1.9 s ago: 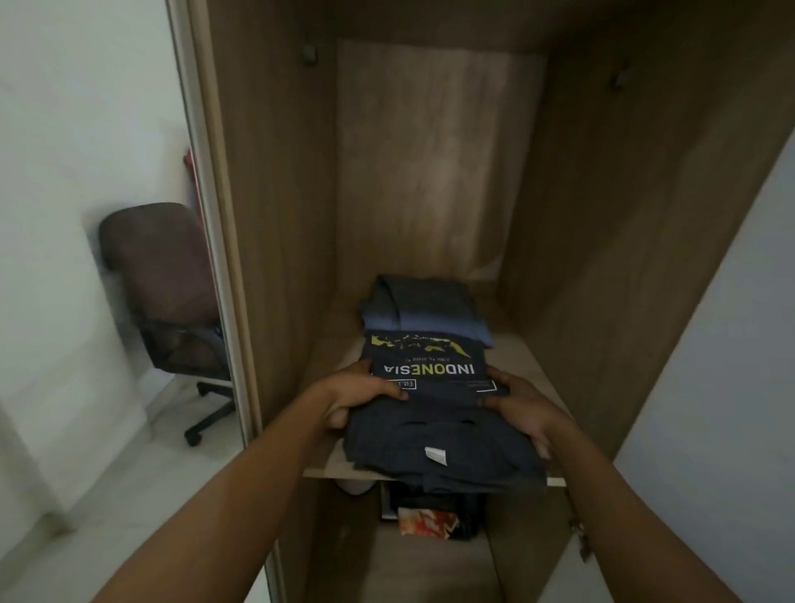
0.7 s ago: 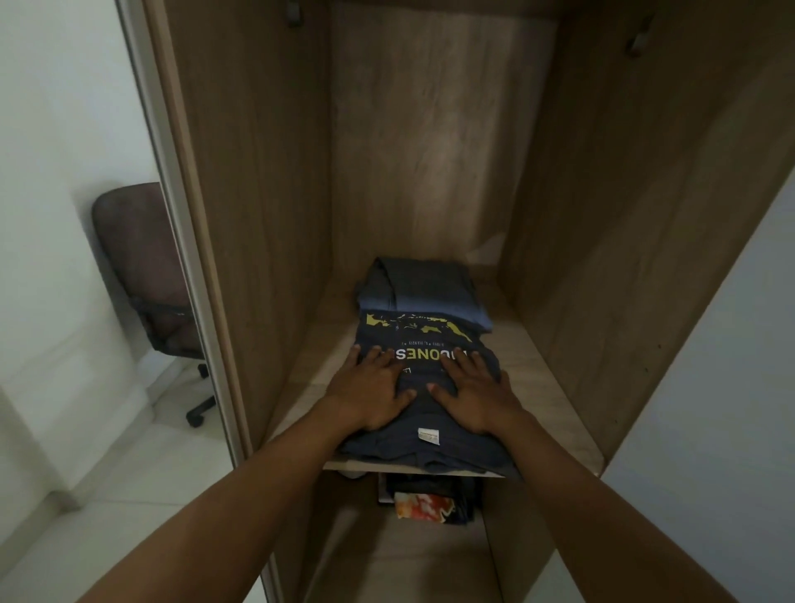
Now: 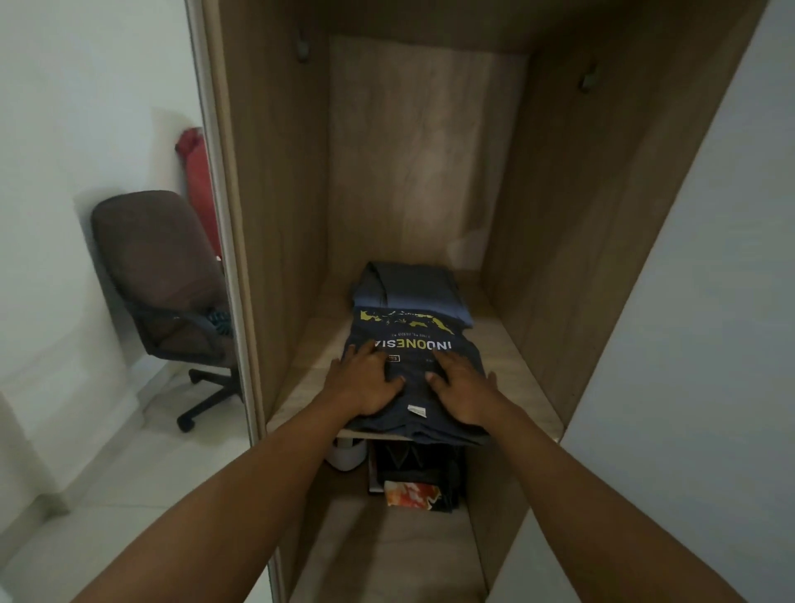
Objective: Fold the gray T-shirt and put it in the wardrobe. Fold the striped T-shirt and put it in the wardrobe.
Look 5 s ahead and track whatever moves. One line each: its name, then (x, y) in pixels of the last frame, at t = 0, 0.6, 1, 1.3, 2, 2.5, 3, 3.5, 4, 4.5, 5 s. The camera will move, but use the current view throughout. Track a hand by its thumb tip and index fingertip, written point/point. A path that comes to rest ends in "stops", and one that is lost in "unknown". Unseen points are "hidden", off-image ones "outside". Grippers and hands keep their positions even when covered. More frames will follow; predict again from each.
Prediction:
dark gray T-shirt with Indonesia print: (414, 370) (457, 435) (457, 435) hidden hidden hidden hidden hidden hidden hidden hidden
left hand: (406, 376)/(391, 349) outside unknown
right hand: (427, 370)/(434, 346) outside/(381, 554) unknown

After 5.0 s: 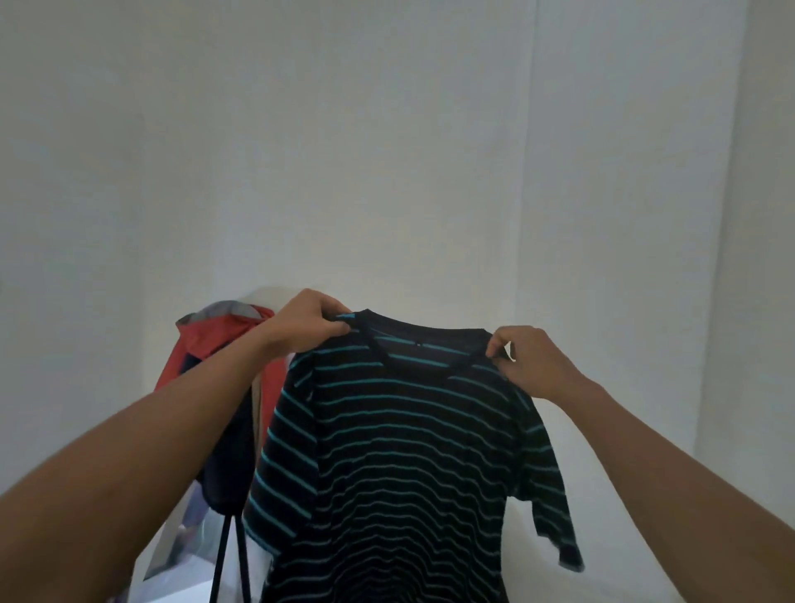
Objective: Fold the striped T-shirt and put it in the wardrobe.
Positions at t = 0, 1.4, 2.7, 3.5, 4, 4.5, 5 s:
black T-shirt with teal stripes: (404, 479) (431, 414) (370, 392) (370, 447) (393, 475) (400, 480) outside
left hand: (347, 327)/(357, 326) (367, 262)/(363, 242) (358, 260)/(348, 198) (357, 314)/(358, 276) (374, 398)/(374, 364) (385, 440)/(388, 420) outside
right hand: (496, 360)/(489, 359) (485, 277)/(518, 263) (455, 259)/(462, 219) (436, 315)/(434, 287) (430, 394)/(429, 374) (421, 441)/(418, 430) outside

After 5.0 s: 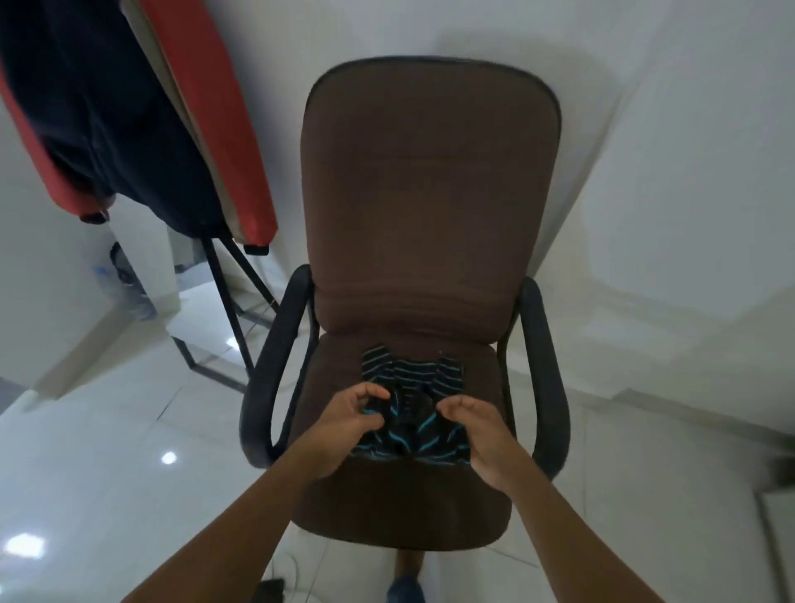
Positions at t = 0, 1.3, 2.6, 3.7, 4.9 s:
black T-shirt with teal stripes: (412, 410) (406, 415) (407, 412) (394, 160) hidden
left hand: (379, 425)/(389, 402) (378, 372)/(370, 355) (391, 370)/(389, 364) outside unknown
right hand: (441, 409)/(433, 414) (440, 381)/(440, 370) (426, 373)/(425, 368) outside unknown

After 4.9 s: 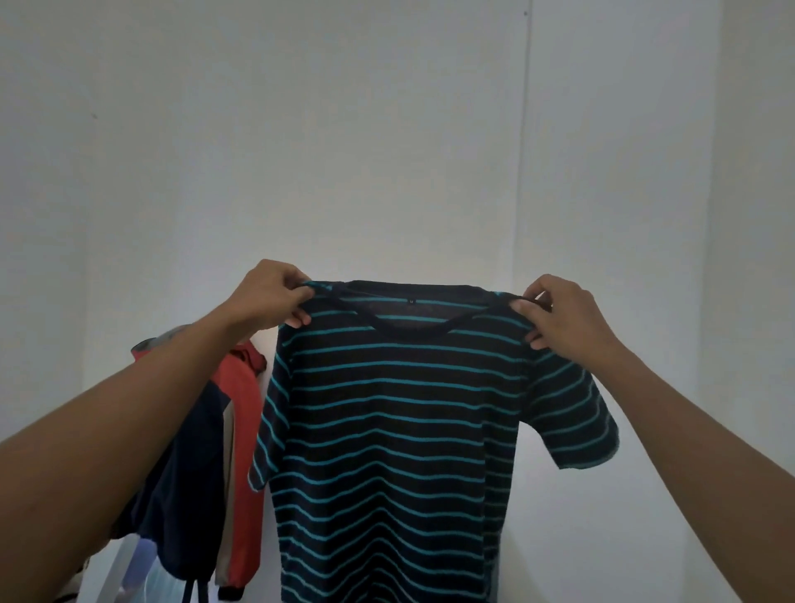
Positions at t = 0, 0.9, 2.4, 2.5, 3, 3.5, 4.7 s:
black T-shirt with teal stripes: (400, 448) (425, 405) (416, 418) (417, 416) (412, 419) (417, 427) (417, 530)
left hand: (308, 291)/(315, 296) (325, 236)/(359, 239) (368, 267)/(356, 227) (366, 266)/(353, 227) (359, 280)/(343, 240) (358, 289)/(335, 245) (380, 381)/(368, 341)
right hand: (515, 303)/(523, 302) (524, 254)/(508, 250) (494, 262)/(481, 243) (491, 257)/(479, 240) (493, 252)/(505, 236) (515, 274)/(520, 252) (460, 381)/(452, 345)

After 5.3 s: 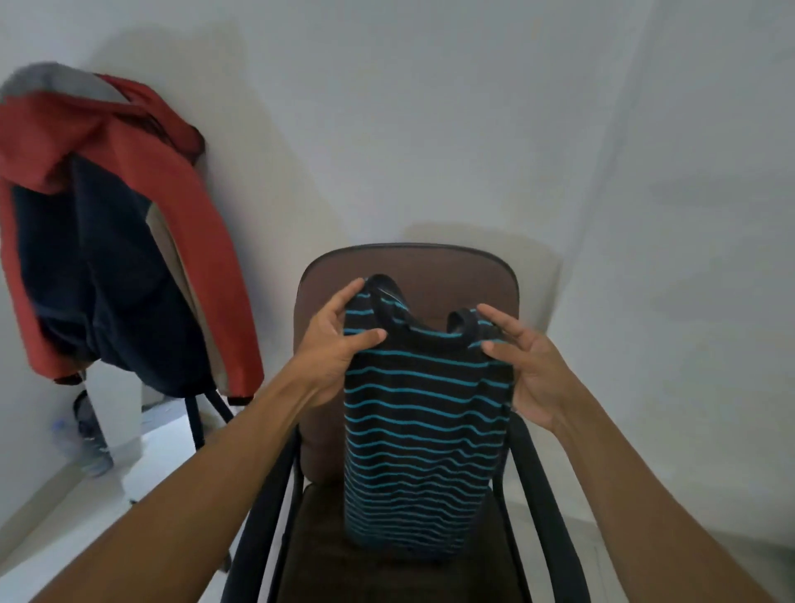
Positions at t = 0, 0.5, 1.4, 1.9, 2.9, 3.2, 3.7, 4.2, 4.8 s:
black T-shirt with teal stripes: (421, 423) (408, 540) (406, 582) (408, 587) (408, 593) (409, 588) outside outside outside
left hand: (381, 342)/(368, 288) (371, 546)/(376, 488) (363, 539)/(352, 491) (363, 580)/(362, 589) (366, 552)/(359, 531) (383, 577)/(358, 556) (375, 582)/(382, 569) (430, 601)/(425, 539) outside
right hand: (481, 349)/(475, 309) (442, 534)/(430, 500) (447, 536)/(452, 497) (460, 590)/(459, 597) (458, 540)/(462, 545) (443, 575)/(464, 555) (441, 594)/(433, 569) outside/(526, 582) unknown

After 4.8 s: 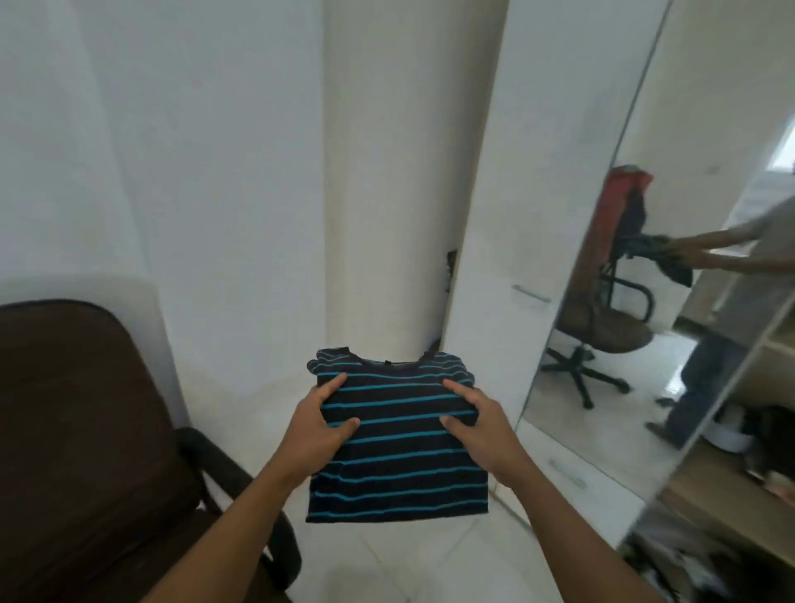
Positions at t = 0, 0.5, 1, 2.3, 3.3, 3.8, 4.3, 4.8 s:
black T-shirt with teal stripes: (397, 435) (774, 472) outside outside outside outside outside outside
left hand: (359, 420)/(347, 373) (716, 430)/(691, 365) outside outside outside outside outside outside
right hand: (441, 417)/(441, 381) outside outside outside outside outside outside outside

